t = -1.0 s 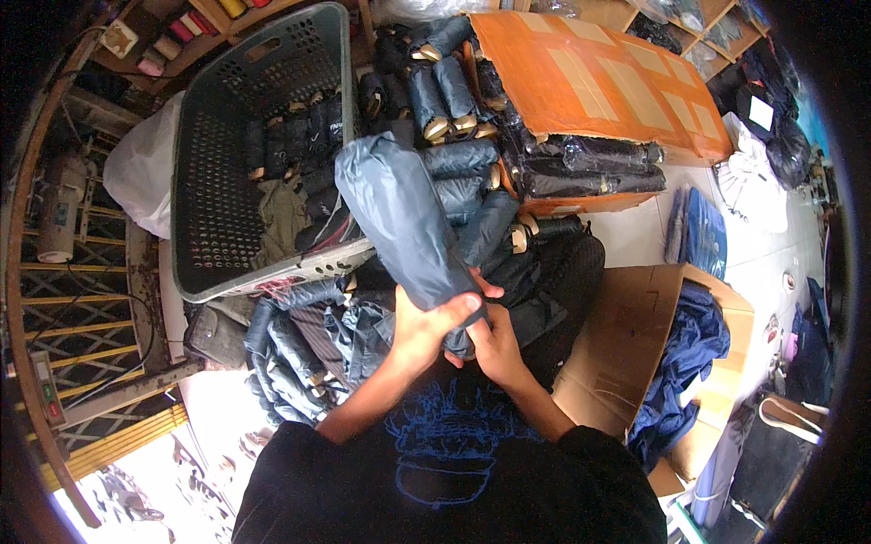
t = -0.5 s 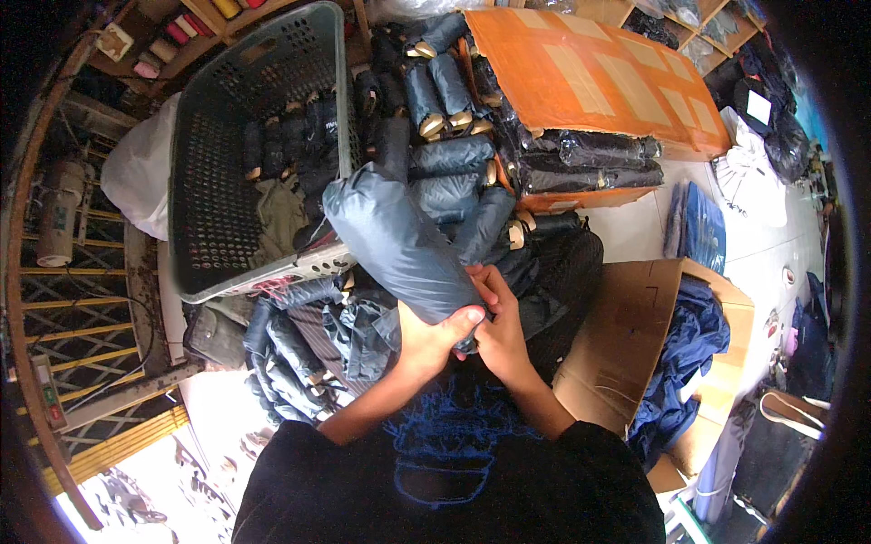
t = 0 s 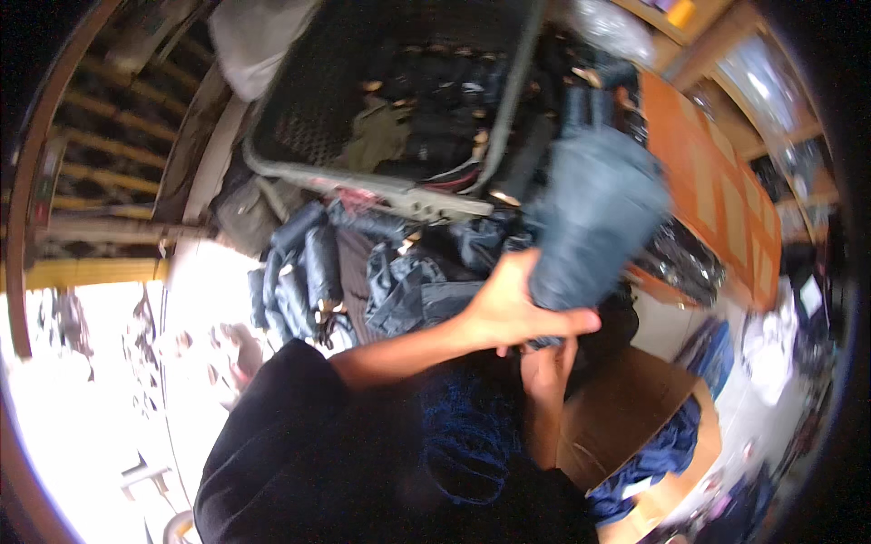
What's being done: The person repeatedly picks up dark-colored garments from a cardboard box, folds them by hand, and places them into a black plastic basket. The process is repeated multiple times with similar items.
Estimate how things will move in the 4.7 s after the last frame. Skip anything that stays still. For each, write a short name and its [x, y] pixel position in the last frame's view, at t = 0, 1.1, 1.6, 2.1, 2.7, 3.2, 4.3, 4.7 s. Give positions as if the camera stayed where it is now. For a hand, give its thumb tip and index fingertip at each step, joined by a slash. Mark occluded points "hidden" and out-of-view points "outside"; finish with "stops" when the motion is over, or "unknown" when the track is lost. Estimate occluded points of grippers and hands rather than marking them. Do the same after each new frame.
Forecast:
folded umbrella in blue-grey sleeve: [589, 228] [279, 285] [327, 265] stops
blue-grey fabric umbrella sleeve: hidden [409, 267] [377, 183] [551, 184] [547, 193] [547, 193] [542, 211] [538, 242]
folded dark blue umbrella with wooden handle: hidden hidden hidden [444, 144] [450, 137] [541, 314] [543, 344] [541, 333]
left hand: [589, 323]/[578, 287] [298, 299]/[276, 297] [333, 213]/[320, 223] [435, 145]/[438, 129] [435, 142]/[433, 129] [489, 248]/[548, 196] [506, 250]/[516, 243] [521, 275]/[526, 267]
right hand: [549, 335]/[551, 299] [408, 291]/[407, 284] [483, 234]/[493, 208] [596, 208]/[589, 191] [584, 231]/[583, 223] [610, 286]/[532, 243] [566, 330]/[538, 307] [545, 332]/[542, 296]

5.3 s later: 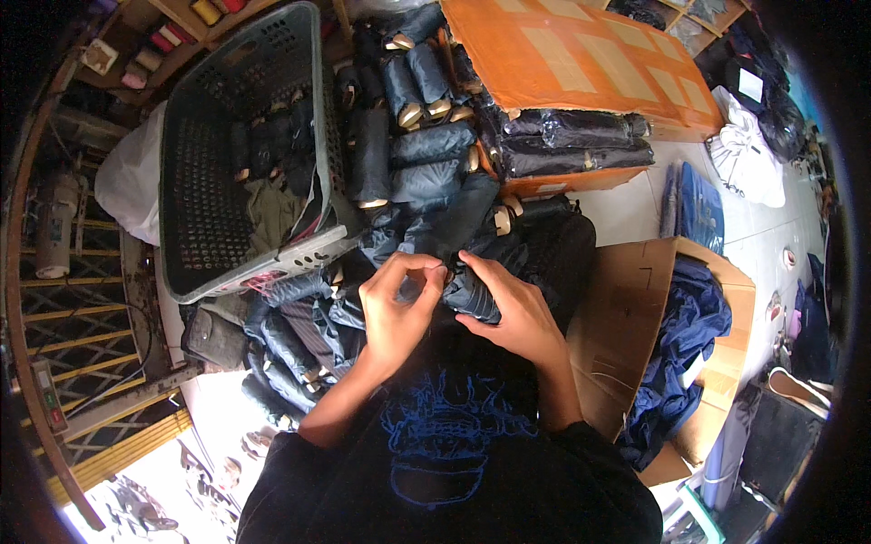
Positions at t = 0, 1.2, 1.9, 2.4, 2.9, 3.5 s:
blue-grey fabric umbrella sleeve: [412, 279] [431, 291] [403, 250] [375, 237] [372, 221] [371, 220]
folded dark blue umbrella with wooden handle: [474, 294] [458, 299] [453, 285] [448, 310] [438, 297] [431, 289]
left hand: [438, 272]/[432, 266] [419, 269]/[422, 268] [446, 306]/[452, 300] [410, 247]/[414, 233] [397, 262]/[420, 226] [399, 256]/[414, 221]
right hand: [464, 318]/[468, 249] [456, 315]/[447, 271] [445, 309]/[452, 255] [424, 307]/[454, 254] [435, 316]/[432, 293] [434, 298]/[433, 264]

